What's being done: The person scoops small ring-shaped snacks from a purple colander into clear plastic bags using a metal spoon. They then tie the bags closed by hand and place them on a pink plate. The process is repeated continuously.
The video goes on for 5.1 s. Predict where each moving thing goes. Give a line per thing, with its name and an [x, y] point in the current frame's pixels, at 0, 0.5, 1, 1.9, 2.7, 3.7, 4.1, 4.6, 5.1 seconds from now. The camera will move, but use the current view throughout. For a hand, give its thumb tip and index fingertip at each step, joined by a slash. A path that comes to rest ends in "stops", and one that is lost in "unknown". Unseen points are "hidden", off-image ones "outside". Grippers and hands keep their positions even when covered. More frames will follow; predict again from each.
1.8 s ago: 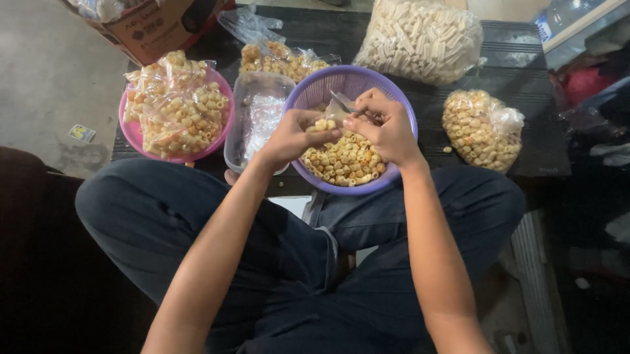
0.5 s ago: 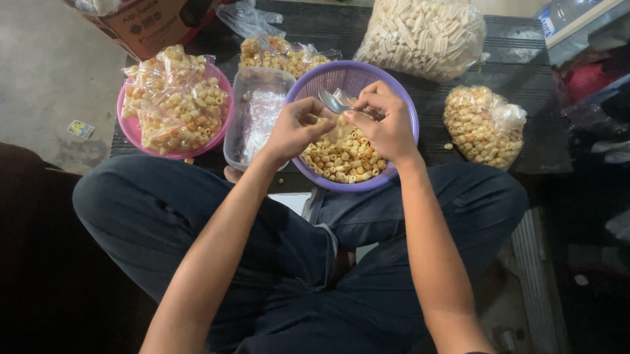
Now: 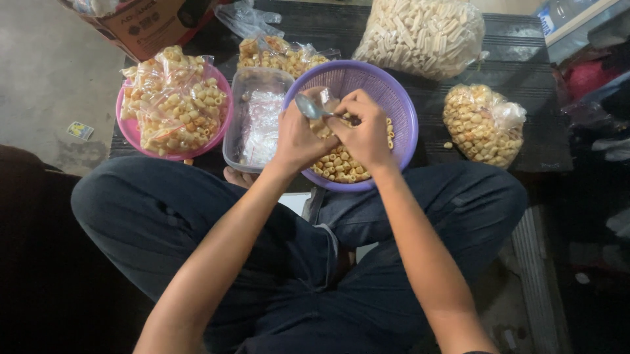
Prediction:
metal spoon: [323, 113] [340, 95] [342, 133] [332, 144] [344, 96] [335, 137] [335, 139] [329, 141] [346, 126]
small clear plastic snack bag: [320, 116] [319, 117] [295, 114] [289, 108] [312, 109] [284, 106] [267, 101] [266, 100] [296, 115]
left hand: [342, 127]/[325, 94] [341, 120]/[331, 109] [308, 87]/[305, 83] [308, 108]/[301, 101] [341, 119]/[332, 105] [305, 97]/[296, 93] [287, 95]/[276, 82] [293, 89]/[284, 81] [306, 115]/[299, 108]
right hand: [326, 118]/[332, 119] [338, 105]/[345, 105] [357, 137]/[345, 134] [346, 144]/[334, 142] [362, 102]/[348, 97] [351, 146]/[345, 145] [343, 151]/[343, 147] [336, 145]/[327, 145] [357, 131]/[348, 129]

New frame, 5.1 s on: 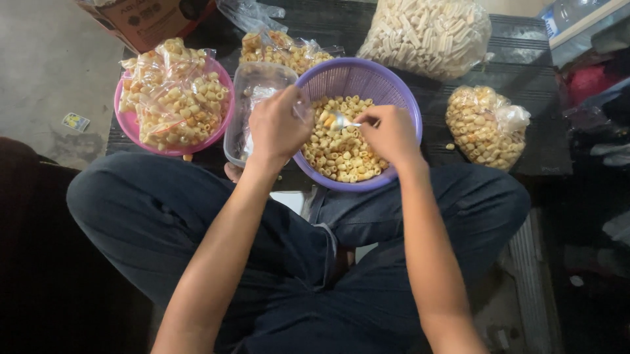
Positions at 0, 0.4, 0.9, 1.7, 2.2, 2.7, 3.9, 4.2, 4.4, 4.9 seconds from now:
metal spoon: [351, 124] [356, 123] [351, 118] [346, 118] [337, 128] [377, 99] [337, 129] stops
small clear plastic snack bag: [300, 111] [328, 126] [329, 118] [325, 122] [323, 130] [284, 101] [292, 104] [269, 100] [265, 99] [274, 103]
left hand: [310, 112]/[304, 104] [332, 134]/[328, 117] [346, 125]/[339, 108] [345, 129]/[338, 118] [345, 136]/[343, 124] [319, 95]/[294, 72] [314, 102]/[293, 77] [293, 83]/[283, 79] [293, 83]/[277, 83] [300, 97]/[289, 89]
right hand: [362, 130]/[353, 127] [370, 123]/[361, 123] [376, 124]/[359, 120] [376, 127]/[358, 125] [362, 131]/[347, 133] [397, 110]/[388, 102] [353, 138]/[346, 136] [341, 137]/[334, 135] stops

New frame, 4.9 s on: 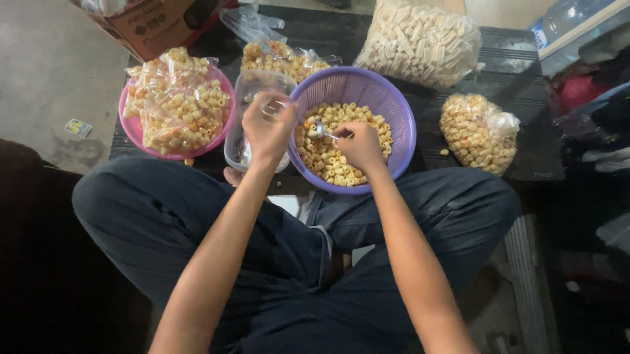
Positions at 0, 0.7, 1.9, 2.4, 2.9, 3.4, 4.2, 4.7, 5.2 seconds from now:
metal spoon: [330, 136] [342, 123] [309, 114] [365, 110] [353, 136] [348, 137] [335, 150] [336, 149] [354, 116]
small clear plastic snack bag: [274, 109] [321, 124] [304, 125] [288, 112] [278, 108] [285, 109] [274, 110] [282, 114] [311, 124]
left hand: [298, 103]/[288, 96] [326, 130]/[319, 119] [331, 129]/[322, 114] [314, 115]/[300, 95] [310, 94]/[288, 91] [314, 104]/[293, 90] [292, 104]/[278, 96] [301, 108]/[295, 103] [321, 124]/[314, 116]
right hand: [338, 140]/[331, 135] [357, 127]/[347, 125] [333, 112]/[331, 116] [383, 119]/[375, 117] [368, 142]/[362, 140] [366, 143]/[359, 142] [351, 151]/[341, 150] [351, 150]/[341, 148] [378, 124]/[365, 119]

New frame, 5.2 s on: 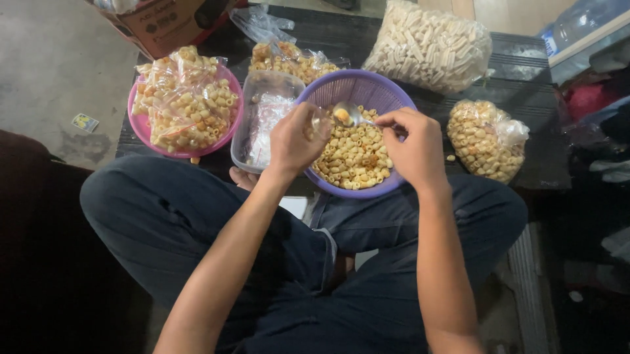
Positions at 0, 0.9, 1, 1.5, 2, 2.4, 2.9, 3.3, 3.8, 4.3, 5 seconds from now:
metal spoon: [362, 120] [369, 106] [369, 107] [359, 118] [356, 124] [340, 154] [345, 159] [363, 143] [342, 115] [353, 108] hidden
small clear plastic snack bag: [318, 126] [298, 118] [293, 114] [294, 113] [291, 107] [282, 109] [284, 114] [304, 123] [323, 124] [325, 123] [347, 117]
left hand: [328, 126]/[322, 118] [324, 112]/[312, 106] [321, 107]/[306, 105] [319, 103]/[305, 102] [324, 96]/[306, 97] [305, 95]/[293, 97] [305, 101]/[296, 102] [324, 121]/[313, 112] [341, 130]/[331, 116] [344, 124]/[331, 107] [355, 133]/[348, 86]
right hand: [386, 129]/[374, 123] [386, 118]/[376, 112] [385, 119]/[376, 113] [376, 129]/[367, 123] [372, 134]/[363, 128] [360, 158]/[350, 155] [357, 161]/[345, 161] [378, 152]/[366, 146] [366, 123]/[360, 125] [380, 124]/[373, 123] [375, 125]/[367, 118]

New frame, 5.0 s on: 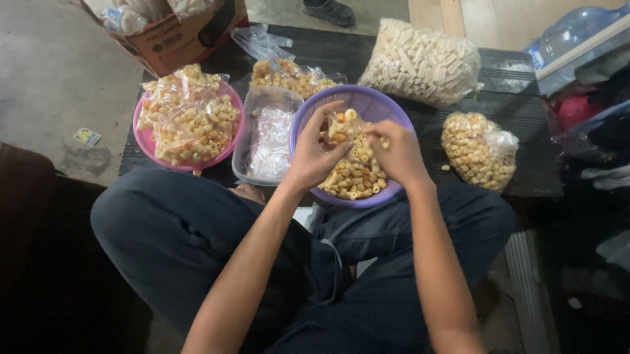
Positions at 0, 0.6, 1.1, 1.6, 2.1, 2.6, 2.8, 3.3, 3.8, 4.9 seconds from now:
small clear plastic snack bag: [345, 130] [350, 140] [347, 139] [347, 140] [350, 140] [346, 143] [346, 142] [345, 147] [348, 149] [349, 151]
left hand: [353, 145]/[345, 101] [367, 154]/[352, 121] [363, 159]/[352, 121] [363, 163]/[352, 135] [363, 158]/[356, 137] [351, 143]/[352, 134] [344, 140]/[346, 136] [345, 139]/[343, 143] [342, 145]/[344, 148] [348, 142]/[353, 140]
right hand: [371, 138]/[364, 131] [362, 135]/[364, 124] [360, 147]/[358, 142] [354, 148]/[354, 143] [361, 145]/[365, 145] [357, 141]/[356, 138] [354, 148]/[358, 120] [347, 145]/[352, 125] [353, 145]/[357, 130] [363, 137]/[364, 121]

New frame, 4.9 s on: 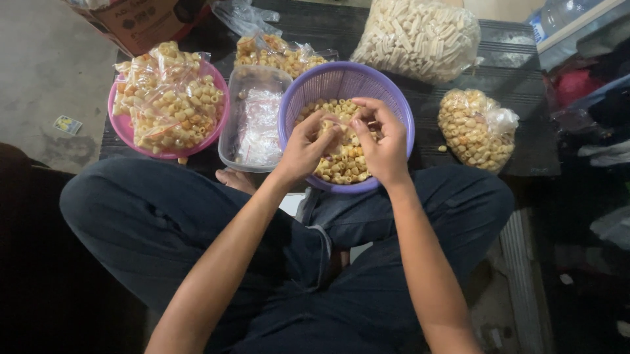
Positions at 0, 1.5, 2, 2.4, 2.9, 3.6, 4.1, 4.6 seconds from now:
small clear plastic snack bag: [339, 135] [332, 140] [330, 137] [337, 126] [329, 87] [320, 48] stops
left hand: [337, 125]/[342, 122] [332, 120]/[332, 131] [325, 113]/[329, 121] [343, 138]/[331, 104] [309, 113]/[302, 82] [275, 137]/[257, 113] [258, 124]/[261, 117] [249, 123]/[243, 103]
right hand: [353, 119]/[353, 101] [345, 128]/[353, 92] [344, 120]/[362, 90] [335, 123]/[340, 108] [346, 75]/[347, 75] [334, 35]/[331, 45] [364, 78]/[360, 76] [355, 117]/[354, 110]

